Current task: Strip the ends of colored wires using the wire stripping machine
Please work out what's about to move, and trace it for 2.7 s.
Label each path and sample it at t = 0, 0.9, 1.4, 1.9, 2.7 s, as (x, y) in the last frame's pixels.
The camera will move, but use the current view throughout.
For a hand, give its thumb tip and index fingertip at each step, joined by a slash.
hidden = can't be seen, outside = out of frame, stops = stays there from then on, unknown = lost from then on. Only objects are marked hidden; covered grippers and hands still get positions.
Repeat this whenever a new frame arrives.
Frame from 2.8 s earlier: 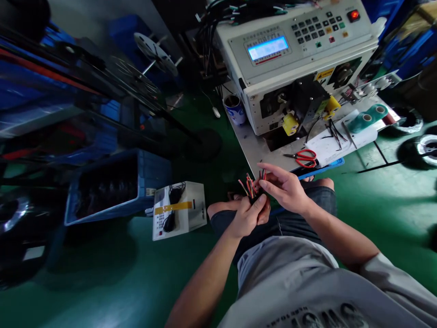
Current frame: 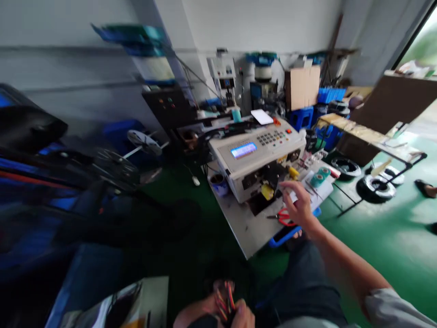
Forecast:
single black cable: hidden (242, 213) (242, 215) (245, 214) (235, 317)
left hand: (241, 283)/(242, 304) (251, 297)/outside unknown
right hand: (280, 192)/(276, 184) (290, 203)/(286, 201) (251, 199)/(252, 201) (257, 200)/(256, 201) (234, 322)/outside

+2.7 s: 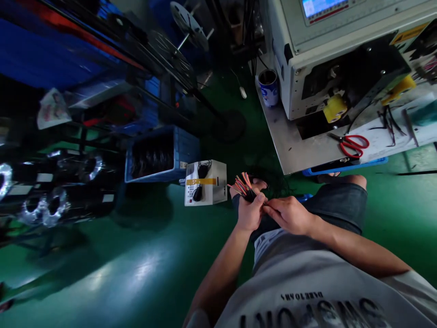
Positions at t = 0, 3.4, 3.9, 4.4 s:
single black cable: hidden (296, 115) (298, 120) (289, 149)
right hand: (266, 210)/(272, 219) (360, 103)/(348, 108) (319, 108)/(307, 115) (280, 161)/(275, 173)

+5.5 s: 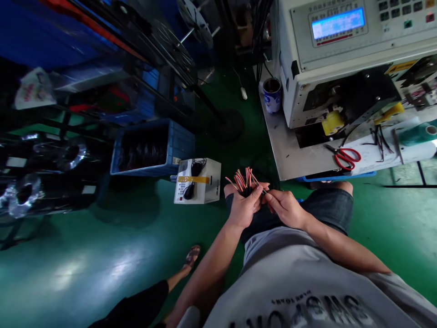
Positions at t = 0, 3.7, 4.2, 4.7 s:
bundle of black cables with colored ends: (244, 185) hidden hidden (212, 172)

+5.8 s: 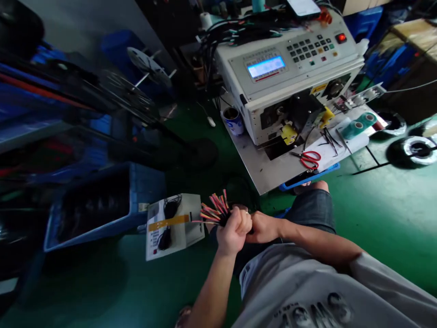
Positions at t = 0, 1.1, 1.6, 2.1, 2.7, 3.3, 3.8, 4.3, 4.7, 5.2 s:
bundle of black cables with colored ends: (221, 213) hidden (221, 219) (213, 222) (208, 224) (213, 226) (212, 224) (210, 224) (209, 223) (204, 229)
single black cable: hidden (266, 160) (264, 164) (237, 235) hidden hidden hidden hidden hidden hidden
single black cable: hidden hidden hidden hidden (252, 163) (258, 164) (258, 170) (236, 237) (233, 242) hidden
right hand: (244, 240)/(239, 236) (265, 147)/(267, 145) (272, 142)/(266, 149) (238, 243)/(245, 250) (253, 194)/(254, 196) (269, 151)/(265, 148) (267, 152)/(264, 158) (237, 246)/(244, 255) (238, 252)/(244, 260) (267, 152)/(268, 149)

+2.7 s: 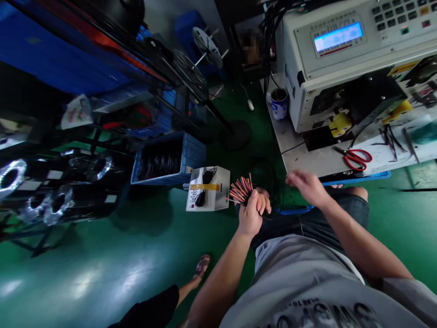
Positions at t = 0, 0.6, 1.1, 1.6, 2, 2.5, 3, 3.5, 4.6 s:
single black cable: (292, 148) (297, 150) (296, 156) (265, 212) (262, 216) hidden hidden hidden hidden
single black cable: hidden hidden hidden hidden (292, 149) (297, 145) (303, 145) (282, 169) hidden
left hand: (256, 189)/(259, 209) (263, 195)/(258, 207) (263, 193)/(258, 200) unknown
right hand: (287, 178)/(286, 181) (312, 139)/(308, 136) (309, 139)/(304, 145) (265, 219)/(268, 230) (264, 225)/(267, 234) (310, 140)/(310, 137) (319, 127)/(314, 130) (284, 167)/(279, 178) (312, 137)/(307, 134)

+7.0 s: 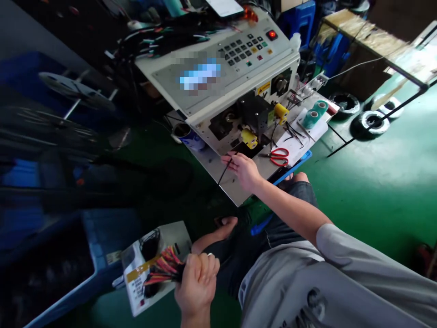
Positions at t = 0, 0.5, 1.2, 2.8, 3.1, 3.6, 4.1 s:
bundle of black cables with colored ends: (169, 268) (174, 262) (175, 264) (186, 252) (186, 251) (180, 260) (173, 262)
single black cable: (225, 169) (230, 167) (217, 255) hidden hidden hidden hidden
single black cable: hidden hidden hidden (233, 171) (206, 230) (211, 263) hidden
left hand: (195, 252)/(195, 279) (201, 246)/(200, 275) (197, 256)/(197, 270) (211, 238)/(206, 266) (205, 243)/(206, 263) (206, 245)/(202, 260) (193, 246)/(197, 266)
right hand: (230, 155)/(229, 153) (240, 144)/(234, 149) (208, 273)/(213, 278) (235, 149)/(232, 157) (212, 222)/(216, 233) (211, 272)/(222, 281) (226, 180)/(227, 180)

